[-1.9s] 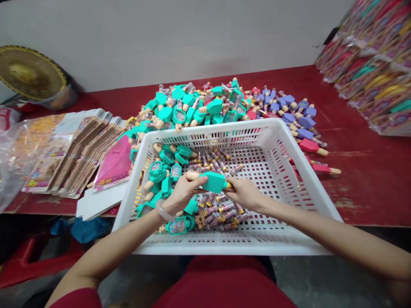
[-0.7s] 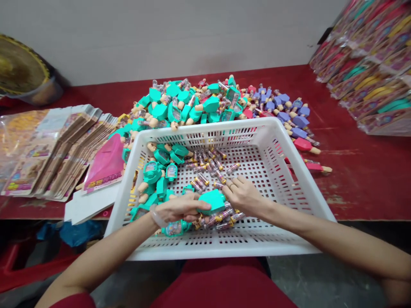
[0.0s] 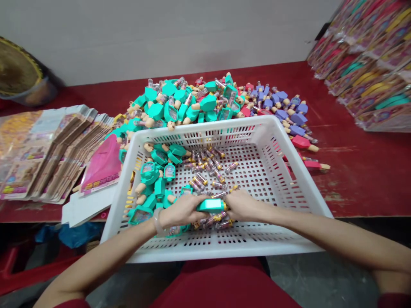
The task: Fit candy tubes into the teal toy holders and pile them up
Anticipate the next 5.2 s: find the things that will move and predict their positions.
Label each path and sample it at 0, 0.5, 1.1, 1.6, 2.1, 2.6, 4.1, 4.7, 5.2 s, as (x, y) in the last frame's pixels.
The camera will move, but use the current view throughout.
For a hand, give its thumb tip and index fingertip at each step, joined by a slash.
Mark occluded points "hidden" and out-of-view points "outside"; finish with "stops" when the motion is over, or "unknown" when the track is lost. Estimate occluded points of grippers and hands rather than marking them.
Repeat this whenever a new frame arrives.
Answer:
teal toy holder: (210, 205) (213, 210) (168, 112) hidden hidden hidden hidden hidden hidden
candy tube with yellow cap: (227, 206) (228, 209) (180, 98) hidden hidden hidden hidden hidden hidden
teal toy holder: hidden hidden hidden hidden (200, 204) (205, 212) (207, 205) (206, 211) (204, 201)
left hand: (209, 214)/(212, 206) (207, 215)/(214, 204) (172, 141)/(170, 118) (182, 181)/(185, 170) (201, 219)/(207, 194) (209, 221)/(208, 213) (212, 215)/(211, 206) (212, 212)/(206, 218) (206, 214)/(203, 211)
right hand: (227, 211)/(230, 209) (227, 218)/(230, 216) (230, 165)/(233, 166) (224, 162)/(222, 150) (220, 212)/(219, 207) (222, 214)/(221, 210) (224, 203)/(223, 199) (223, 201)/(223, 202) (221, 195)/(220, 195)

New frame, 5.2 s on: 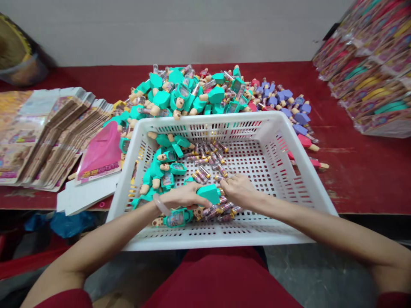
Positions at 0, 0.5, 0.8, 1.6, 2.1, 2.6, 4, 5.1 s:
teal toy holder: (209, 194) (210, 197) (202, 172) hidden hidden hidden hidden hidden
candy tube with yellow cap: (223, 192) (225, 195) (218, 170) hidden hidden hidden hidden hidden
teal toy holder: hidden hidden hidden (189, 159) (207, 180) (209, 194) (212, 191) (201, 109)
candy tube with yellow cap: hidden hidden hidden (220, 174) (226, 179) hidden (225, 188) hidden
teal toy holder: (187, 199) (187, 199) (187, 199) (187, 199) hidden hidden hidden (200, 195)
left hand: (212, 207)/(207, 204) (212, 208)/(211, 203) (198, 176)/(199, 167) (193, 165)/(189, 159) (214, 184)/(210, 180) (220, 196)/(212, 199) (218, 200)/(215, 195) (197, 205)/(197, 193)
right hand: (226, 189)/(223, 189) (226, 196)/(227, 194) (227, 181)/(225, 164) (222, 177)/(220, 173) (226, 180)/(225, 178) (228, 186)/(227, 188) (227, 188)/(225, 187) (225, 180)/(224, 174)

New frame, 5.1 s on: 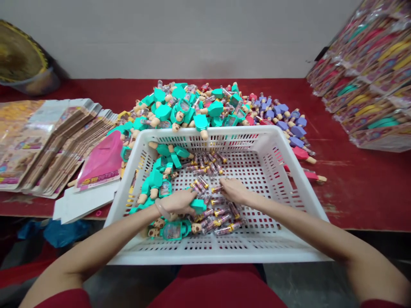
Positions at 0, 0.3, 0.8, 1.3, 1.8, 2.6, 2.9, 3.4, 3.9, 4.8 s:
teal toy holder: (198, 205) (199, 182) (207, 197) (210, 203) (212, 208) (193, 144) hidden hidden hidden hidden
candy tube with yellow cap: (218, 188) (216, 182) (221, 196) (224, 205) (225, 211) (208, 131) hidden hidden hidden hidden
teal toy holder: hidden hidden hidden hidden hidden (187, 196) (187, 196) (187, 196) (193, 198) (208, 201)
left hand: (195, 216)/(195, 203) (202, 189)/(195, 183) (212, 204)/(209, 197) (211, 210)/(211, 201) (209, 213)/(214, 202) (195, 152)/(192, 134) (208, 127)/(206, 113) (202, 126)/(202, 117) unknown
right hand: (223, 191)/(222, 184) (220, 187)/(217, 181) (220, 198)/(219, 194) (221, 214)/(223, 210) (223, 221)/(227, 218) (228, 168)/(230, 151) (233, 173)/(232, 164) unknown

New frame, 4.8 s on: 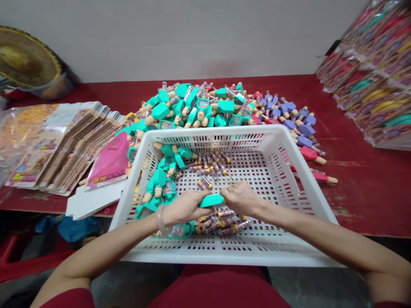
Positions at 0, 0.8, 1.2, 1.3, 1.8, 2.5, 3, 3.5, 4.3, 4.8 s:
teal toy holder: (179, 230) (179, 230) (179, 230) (179, 230) (179, 230) (179, 230) (179, 230) (180, 229) (205, 197) (207, 215)
candy tube with yellow cap: hidden hidden hidden hidden hidden hidden hidden (236, 200) (224, 192) (223, 196)
left hand: (215, 210)/(214, 202) (208, 206)/(208, 202) (209, 206)/(210, 199) (209, 208)/(212, 199) (210, 206)/(213, 197) (209, 199)/(216, 187) (200, 115)/(195, 101) (202, 214)/(193, 212) (211, 209)/(210, 200) (216, 230)/(207, 222)
right hand: (225, 195)/(225, 197) (220, 201)/(221, 198) (217, 201)/(218, 196) (218, 202)/(220, 201) (220, 202)/(222, 200) (219, 191)/(227, 202) (237, 177)/(239, 172) (237, 202)/(240, 201) (226, 198)/(221, 191) (221, 222)/(217, 215)

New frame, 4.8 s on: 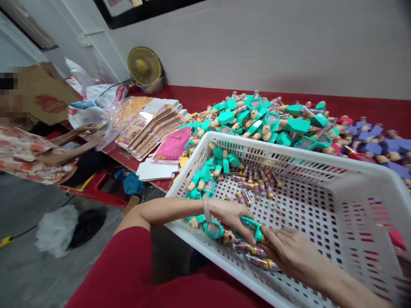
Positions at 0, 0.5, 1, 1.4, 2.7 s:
teal toy holder: (250, 228) (250, 213) (253, 208) (256, 210) hidden
left hand: (258, 249)/(247, 235) (251, 227)/(246, 218) (250, 216)/(254, 208) (253, 219)/(258, 209) (230, 230)/(223, 227)
right hand: (262, 244)/(259, 235) (268, 226)/(263, 215) (265, 220)/(266, 216) (268, 222)/(267, 220) (270, 222)/(269, 223)

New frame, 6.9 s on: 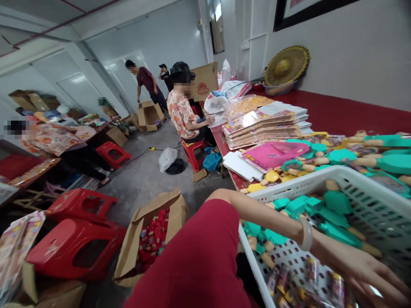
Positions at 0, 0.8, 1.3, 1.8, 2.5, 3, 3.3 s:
teal toy holder: hidden (385, 296) outside outside outside outside outside

